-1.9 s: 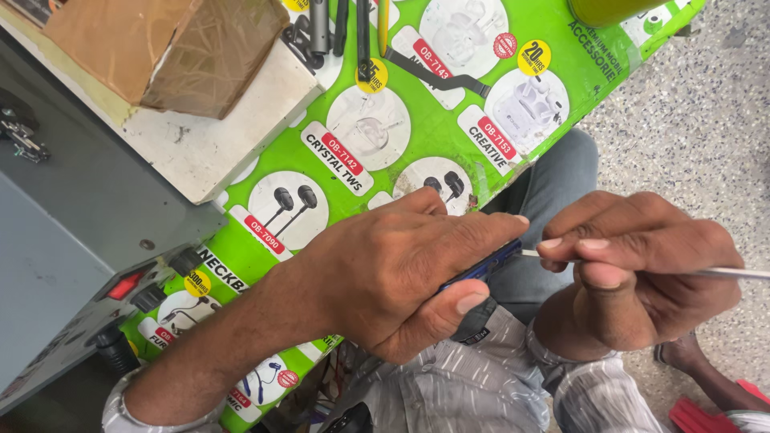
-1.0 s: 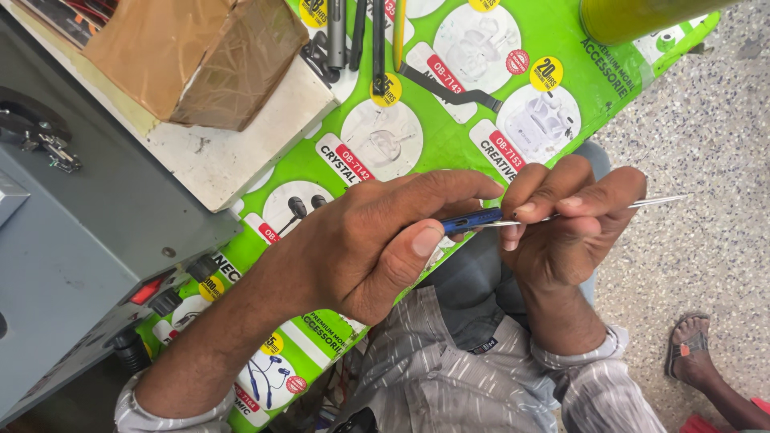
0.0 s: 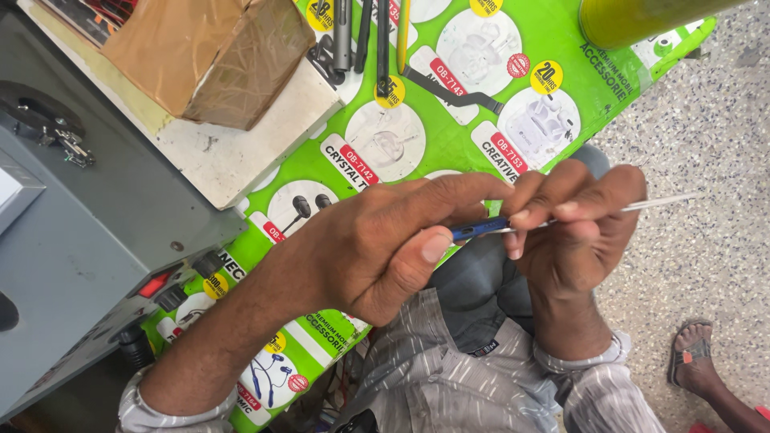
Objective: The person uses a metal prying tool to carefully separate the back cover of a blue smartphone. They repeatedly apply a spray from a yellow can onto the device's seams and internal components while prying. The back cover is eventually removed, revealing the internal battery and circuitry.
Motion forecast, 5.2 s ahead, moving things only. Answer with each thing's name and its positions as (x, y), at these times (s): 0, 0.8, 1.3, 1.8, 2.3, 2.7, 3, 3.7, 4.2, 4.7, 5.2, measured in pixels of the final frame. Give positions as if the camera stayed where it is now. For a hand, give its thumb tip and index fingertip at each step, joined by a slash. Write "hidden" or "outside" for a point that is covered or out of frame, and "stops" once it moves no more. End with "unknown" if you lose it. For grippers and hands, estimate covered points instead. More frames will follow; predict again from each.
blue smartphone: (469, 230) (467, 221) (473, 223) (463, 222) (468, 231) (466, 241) (467, 262) (471, 260) (483, 271) (478, 261) (473, 254)
metal tweezers (prying tool): (590, 215) (594, 197) (565, 206) (569, 251) (577, 239) (673, 233) (630, 279) (607, 302) (615, 313) (635, 254) (578, 226)
left hand: (446, 233)/(493, 187) (437, 222)/(486, 182) (449, 231)/(495, 188) (441, 235)/(495, 188) (445, 242)/(497, 192) (448, 262)/(513, 198) (448, 297)/(511, 218) (465, 297)/(507, 216) (486, 304)/(522, 217) (456, 287)/(513, 213) (442, 260)/(506, 208)
right hand: (591, 230)/(577, 207) (614, 207)/(606, 192) (593, 216)/(586, 194) (562, 266)/(567, 250) (582, 257)/(590, 229) (750, 252)/(734, 225) (700, 305)/(702, 284) (593, 321)/(622, 313) (574, 321)/(577, 305) (610, 249)/(628, 240) (582, 238)/(591, 218)

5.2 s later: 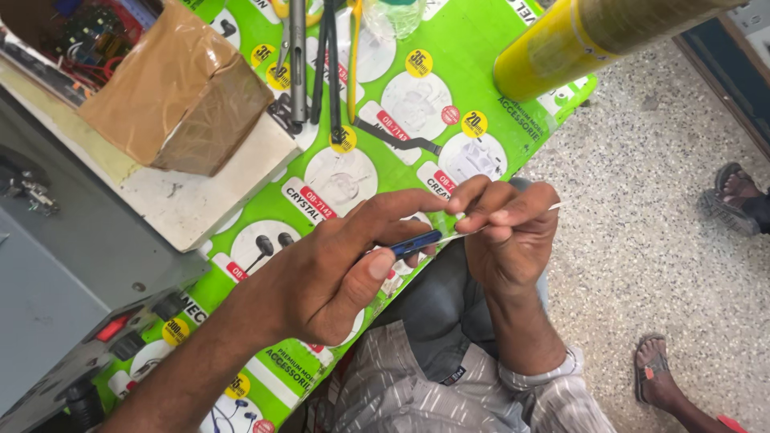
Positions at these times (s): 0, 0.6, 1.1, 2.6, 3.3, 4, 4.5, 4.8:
blue smartphone: (407, 245) (415, 250) (423, 238) (403, 213) (406, 215) (418, 238) (420, 245) (428, 289)
metal tweezers (prying tool): (496, 224) (495, 215) (515, 228) (526, 247) (517, 258) (531, 260) (533, 268) (551, 282)
left hand: (382, 253)/(427, 206) (400, 268)/(437, 210) (403, 248)/(428, 199) (378, 212)/(413, 169) (394, 228)/(421, 179) (413, 259)/(434, 205) (421, 271)/(437, 213) (440, 302)/(459, 238)
right hand: (500, 233)/(504, 216) (507, 217)/(500, 211) (506, 236)/(513, 216) (511, 262)/(538, 238) (491, 265)/(518, 245) (512, 271)/(537, 249) (494, 272)/(516, 256) (504, 285)/(526, 271)

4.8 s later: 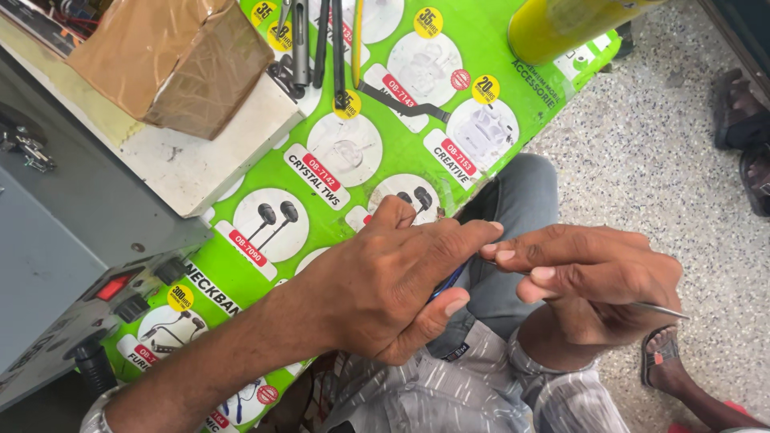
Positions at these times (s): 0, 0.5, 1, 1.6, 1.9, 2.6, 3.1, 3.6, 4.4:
blue smartphone: (446, 283) (445, 235) (446, 265) (442, 268) (422, 240) (419, 248) (420, 249) (426, 260) (431, 273)
metal tweezers (prying tool): (582, 285) (558, 275) (579, 250) (574, 226) (558, 254) (555, 245) (534, 244) (539, 251) (558, 265)
left hand: (458, 297)/(483, 231) (443, 263)/(470, 199) (443, 290)/(471, 230) (426, 293)/(469, 237) (396, 259)/(446, 203) (392, 270)/(440, 214) (392, 271)/(439, 218) (401, 283)/(453, 220) (417, 293)/(454, 235)
right hand: (529, 284)/(555, 270) (501, 271)/(536, 263) (529, 247)/(549, 243) (542, 238)/(555, 223) (529, 257)/(540, 243) (531, 254)/(555, 232) (517, 261)/(539, 233) (502, 263)/(528, 241) (517, 283)/(537, 259)

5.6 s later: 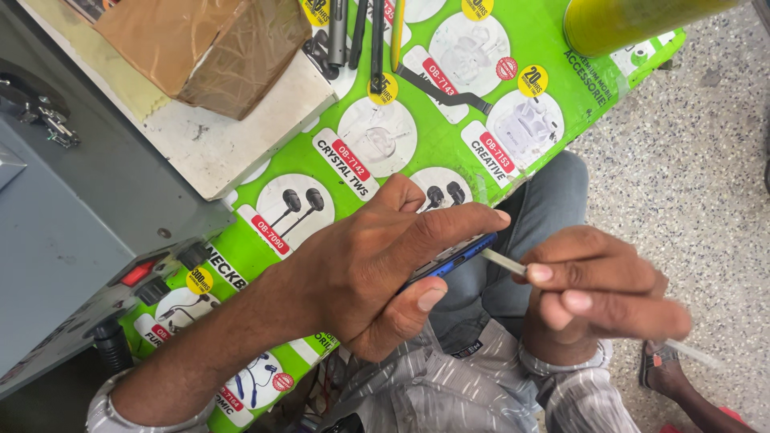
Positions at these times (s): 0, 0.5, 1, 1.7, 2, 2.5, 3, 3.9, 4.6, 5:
blue smartphone: (452, 259) (444, 294) (451, 283) (444, 276) (443, 284) (434, 294) (445, 273) (375, 253) (376, 247) (375, 227)
metal tweezers (prying tool): (599, 308) (618, 337) (607, 292) (570, 249) (579, 234) (566, 220) (588, 277) (519, 183) (539, 151) (507, 131)
yellow spray can: (638, 20) (638, 20) (638, 20) (638, 20) (638, 20) (638, 20) (638, 20) (638, 20) outside (730, 337)
left hand: (432, 284)/(484, 220) (452, 308)/(499, 245) (433, 305)/(484, 245) (412, 294)/(474, 237) (424, 305)/(487, 239) (430, 308)/(488, 240) (415, 290)/(471, 233) (354, 302)/(374, 195) (371, 286)/(362, 186) (368, 268)/(332, 163)
right hand: (548, 307)/(597, 294) (530, 302)/(568, 295) (539, 290)/(571, 274) (530, 265)/(549, 241) (536, 246)/(545, 237) (537, 236)/(537, 234) (539, 290)/(565, 259) (736, 113)/outside outside (722, 186)/outside

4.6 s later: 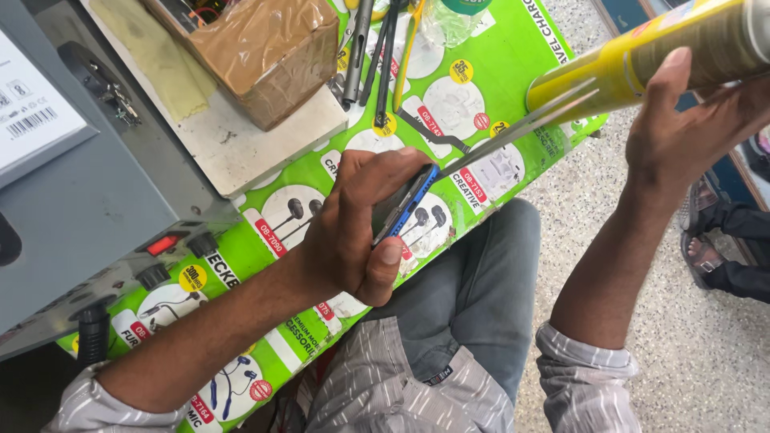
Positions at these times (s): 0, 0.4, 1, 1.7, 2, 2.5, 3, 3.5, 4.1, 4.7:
blue smartphone: (405, 204) (403, 194) (407, 187) (397, 185) (399, 186) (397, 188) (400, 186) (407, 198) (421, 229) (425, 245)
metal tweezers (prying tool): (520, 129) (499, 121) (497, 114) (482, 96) (487, 89) (486, 92) (490, 92) (531, 147) (551, 208) (557, 222)
yellow spray can: (656, 63) (635, 201) (534, 319) (452, 217) (441, 211) (445, 211) (460, 209) (624, 75) (549, 86) (549, 86)
left hand: (398, 238)/(399, 157) (394, 228)/(376, 145) (398, 220)/(378, 142) (394, 210)/(377, 139) (396, 213)/(382, 144) (397, 219)/(381, 147) (396, 217)/(380, 145) (386, 222)/(409, 159) (403, 250)/(424, 184) (412, 275)/(443, 208)
right hand: (666, 67)/(748, 35) (631, 186)/outside (590, 277)/(631, 161) (437, 240)/(445, 166) (429, 233)/(438, 159) (433, 228)/(447, 157) (449, 222)/(476, 159) (639, 48)/(727, 30) (543, 259)/(599, 188) (525, 230)/(541, 219)

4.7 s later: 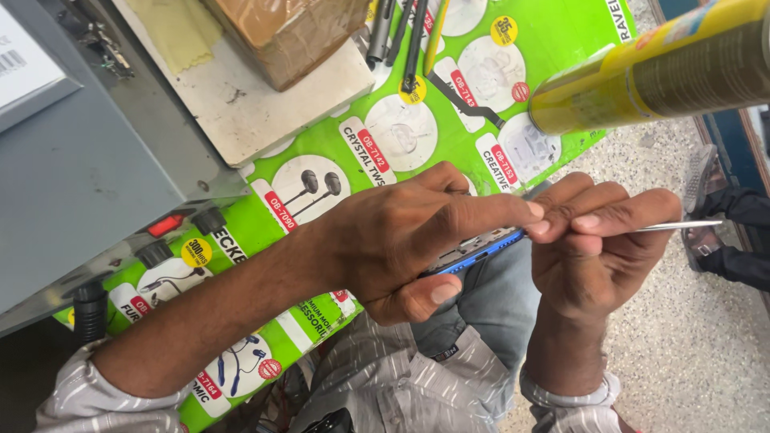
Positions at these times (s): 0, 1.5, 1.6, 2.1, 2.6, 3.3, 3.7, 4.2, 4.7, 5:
metal tweezers (prying tool): (620, 231) (632, 310) (641, 308) (622, 271) (600, 272) (595, 284) (607, 288) (632, 336) (645, 293) (616, 261)
left hand: (453, 282)/(503, 213) (454, 273)/(502, 219) (459, 277)/(501, 224) (460, 285)/(516, 230) (457, 276)/(507, 226) (461, 272)/(502, 221) (458, 271)/(495, 220) (463, 277)/(506, 225) (464, 275)/(501, 220) (457, 271)/(493, 215)
right hand: (582, 237)/(597, 223) (571, 291)/(609, 279) (571, 279)/(608, 277) (585, 260)/(604, 260) (558, 274)/(581, 264) (578, 292)/(588, 277) (601, 299)/(620, 285) (557, 304)/(583, 296) (599, 286)/(633, 277) (575, 266)/(598, 250)

